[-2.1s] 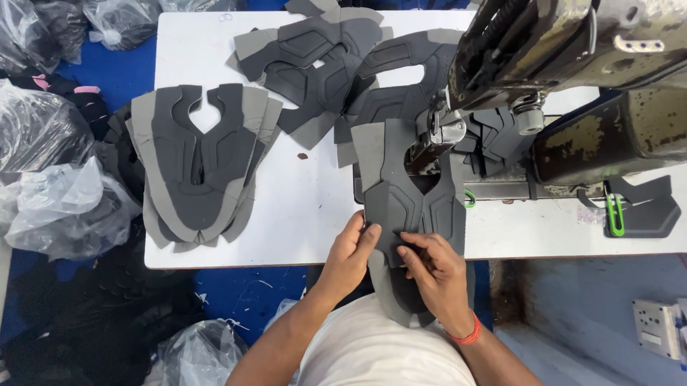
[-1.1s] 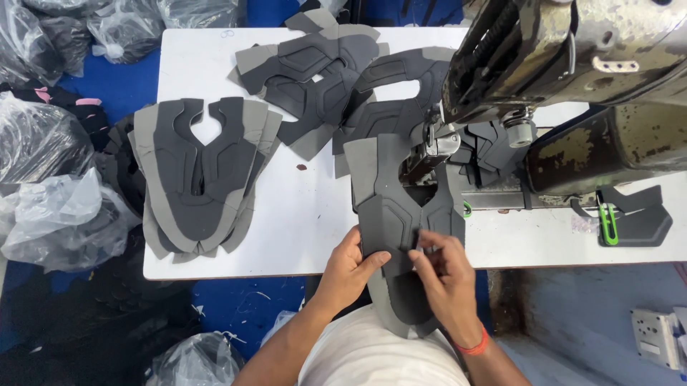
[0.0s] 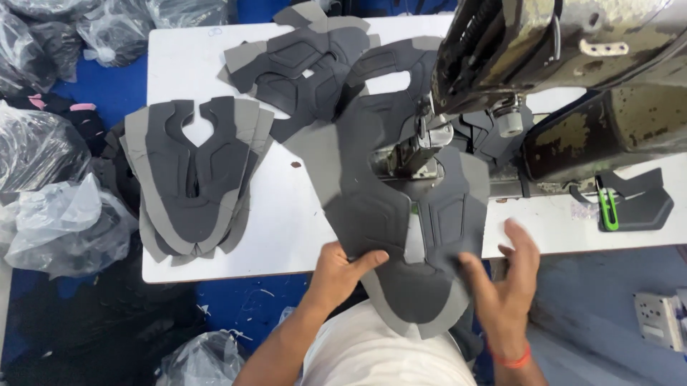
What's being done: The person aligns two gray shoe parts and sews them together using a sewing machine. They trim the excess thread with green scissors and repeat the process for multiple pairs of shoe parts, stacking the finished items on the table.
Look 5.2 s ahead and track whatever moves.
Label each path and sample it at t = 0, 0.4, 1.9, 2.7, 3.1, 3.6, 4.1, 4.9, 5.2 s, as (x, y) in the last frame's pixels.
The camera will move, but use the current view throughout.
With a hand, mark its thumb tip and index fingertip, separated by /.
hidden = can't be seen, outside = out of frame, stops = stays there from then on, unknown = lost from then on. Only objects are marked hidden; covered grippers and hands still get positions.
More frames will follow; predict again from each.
gray shoe upper with dark side panels: (397, 225) (431, 209) (419, 201) (421, 201) (421, 200) (422, 201) (421, 204) stops
left hand: (387, 256)/(386, 251) (405, 241)/(403, 234) (399, 232)/(394, 219) (400, 230)/(395, 219) (400, 230)/(396, 217) (400, 231)/(397, 221) (401, 233)/(399, 222) stops
right hand: (459, 253)/(479, 230) (457, 263)/(465, 238) (446, 247)/(456, 225) (449, 245)/(456, 225) (447, 245)/(455, 226) (449, 246)/(458, 226) stops

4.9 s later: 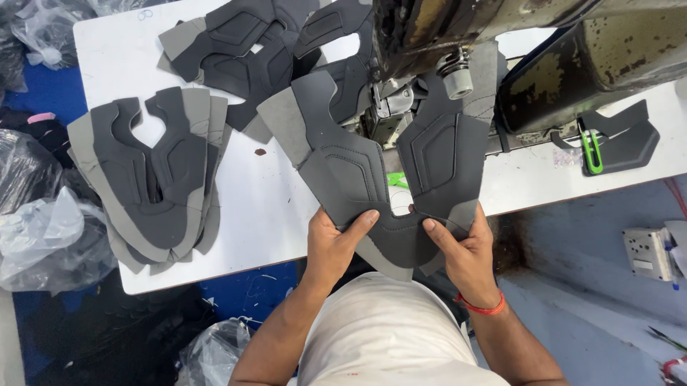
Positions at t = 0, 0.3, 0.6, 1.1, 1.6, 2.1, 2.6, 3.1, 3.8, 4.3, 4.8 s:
gray shoe upper with dark side panels: (393, 179) (393, 179) (393, 179) (384, 187) (384, 193) (399, 204) (399, 204) (397, 197) (398, 182) (397, 167) (391, 143)
left hand: (374, 214)/(372, 203) (374, 213)/(372, 202) (376, 215)/(374, 204) (381, 224)/(377, 209) (388, 237)/(388, 223) (399, 248)/(394, 224) (374, 205)/(370, 200) (366, 184)/(367, 185) (370, 169)/(368, 176) (367, 144)/(365, 152) (358, 106)/(361, 114)
right hand: (428, 221)/(435, 197) (429, 220)/(436, 198) (430, 222)/(437, 198) (437, 211)/(440, 184) (407, 235)/(410, 207) (416, 245)/(434, 187) (415, 244)/(431, 186) (418, 237)/(431, 178) (418, 232)/(433, 175) (420, 207)/(431, 149) (411, 181)/(420, 122)

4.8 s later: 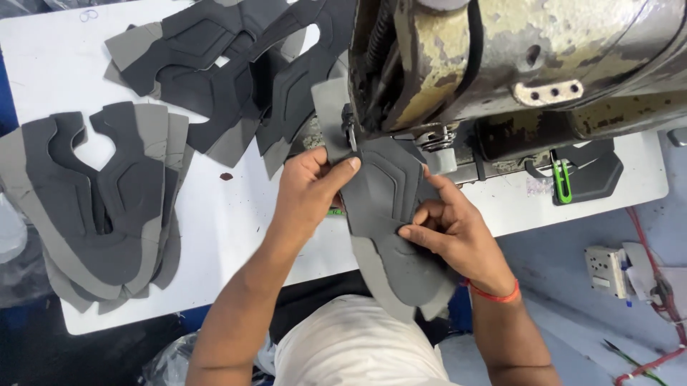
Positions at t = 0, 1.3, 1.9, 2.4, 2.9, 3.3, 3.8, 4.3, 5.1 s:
gray shoe upper with dark side panels: (389, 195) (382, 173) (375, 163) (368, 157) (343, 164) (342, 161) (345, 164) (337, 158) (354, 160)
left hand: (355, 160)/(358, 166) (364, 174)/(342, 132) (351, 175)/(331, 131) (340, 157)/(329, 117) (336, 132)/(348, 102) (347, 168)/(340, 115) (347, 170)/(341, 116) (340, 151)/(341, 97) (337, 138)/(337, 89)
right hand: (407, 232)/(417, 170) (400, 195)/(413, 186) (394, 181)/(407, 185) (382, 175)/(394, 183) (363, 175)/(373, 177) (378, 165)/(385, 164) (391, 153)/(395, 150) (392, 144)/(387, 143) (379, 204)/(360, 214)

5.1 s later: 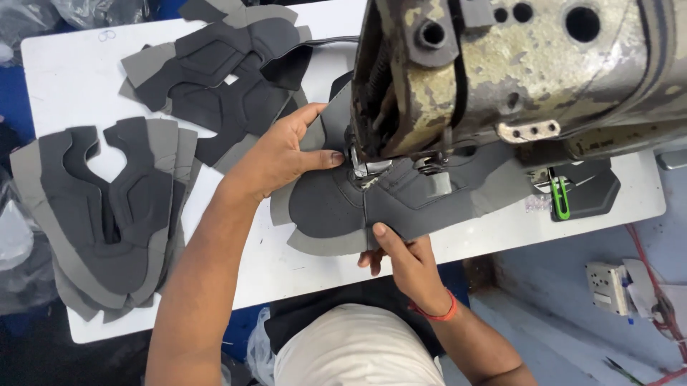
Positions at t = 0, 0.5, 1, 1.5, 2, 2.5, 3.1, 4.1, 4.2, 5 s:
gray shoe upper with dark side panels: (360, 182) (366, 179) (365, 179) (347, 150) (345, 146) (330, 136) (320, 133) (324, 167) stops
gray shoe upper with stitched panels: hidden hidden hidden hidden hidden hidden hidden (171, 170) (190, 180) (162, 180)
green-handled scissors: (390, 234) (390, 234) (390, 234) (390, 234) (390, 234) (390, 234) (390, 234) (347, 311) (294, 326) (304, 274)
left hand: (344, 163)/(344, 114) (350, 161)/(352, 110) (348, 150)/(350, 120) (350, 184)/(347, 156) (347, 181)/(348, 160) (351, 174)/(345, 153) (337, 176)/(338, 189) (164, 244)/(123, 211) (179, 253)/(139, 224) (163, 249)/(110, 229)
right hand: (383, 225)/(365, 233) (379, 218)/(363, 229) (382, 220)/(363, 223) (410, 211)/(423, 176) (402, 209)/(416, 174) (407, 188)/(423, 156) (428, 195)/(418, 190) (376, 333)/(382, 319) (360, 352)/(344, 330) (322, 313)/(334, 304)

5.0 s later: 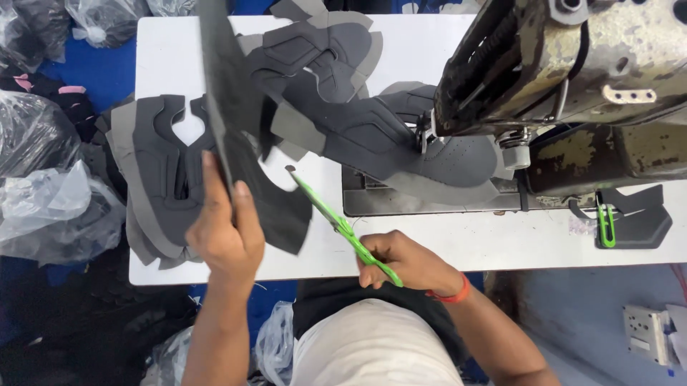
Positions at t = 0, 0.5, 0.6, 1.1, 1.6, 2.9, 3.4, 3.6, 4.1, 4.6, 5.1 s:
gray shoe upper with dark side panels: (381, 145) (381, 145) (381, 145) (369, 145) (367, 139) (381, 110) stops
gray shoe upper with stitched panels: (238, 134) (318, 61) stops
green-handled scissors: (349, 233) (394, 219) (400, 217) stops
small dark gray side panel: hidden hidden hidden hidden hidden hidden hidden hidden (456, 208) (366, 226) (371, 225)
gray shoe upper with light gray trim: (180, 178) (180, 178) (180, 178) (180, 178) (180, 178) (180, 178) (180, 178) (180, 178) (180, 178) (169, 189) (167, 183)
left hand: (239, 183)/(205, 153) (353, 187)/(360, 195) (355, 163)/(382, 190) (394, 164)/(398, 166) (394, 147)/(397, 152) (384, 252)/(380, 250) (386, 249)/(381, 248) (388, 252)/(383, 251) (383, 258)/(377, 258) (148, 193)/(118, 193) (158, 201)/(106, 204)
right hand: (357, 276)/(366, 275) (423, 238)/(429, 224) (437, 233)/(446, 220) (443, 192)/(456, 164) (449, 170)/(449, 167) (498, 139)/(498, 126) (510, 109)/(524, 93) (530, 105)/(549, 88) (490, 213)/(487, 193) (389, 240)/(389, 224) (398, 239)/(390, 231)

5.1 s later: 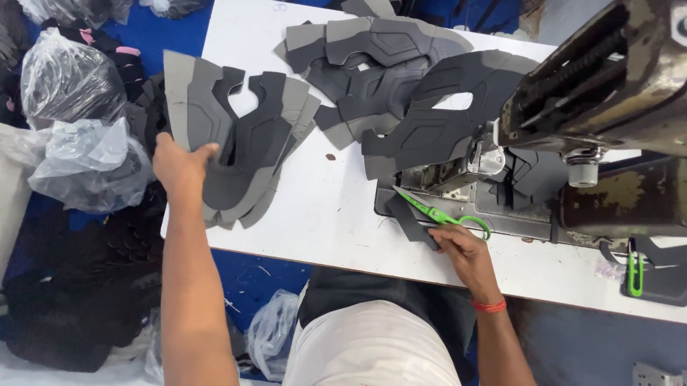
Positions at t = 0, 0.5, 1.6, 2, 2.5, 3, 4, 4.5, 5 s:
small dark gray side panel: (413, 220) (362, 279) (453, 236) (445, 235) (441, 236) (423, 231) (420, 237) (420, 235) (422, 245)
gray shoe upper with light gray trim: (228, 139) (287, 171) (461, 233) (459, 233) (456, 234) (447, 234) (442, 237) (443, 237) (452, 242)
left hand: (218, 153)/(172, 145) (256, 203)/(245, 185) (427, 244)/(434, 236) (427, 247)/(431, 235) (436, 260)/(435, 241) (417, 253)/(415, 232) (420, 266)/(415, 237) (419, 267)/(413, 242) (434, 280)/(430, 274)
right hand: (438, 239)/(432, 230) (389, 291)/(380, 277) (460, 284)/(466, 263) (444, 282)/(445, 260) (442, 284)/(447, 261) (455, 274)/(451, 249) (437, 279)/(444, 256) (437, 280)/(444, 258) (510, 292)/(544, 279)

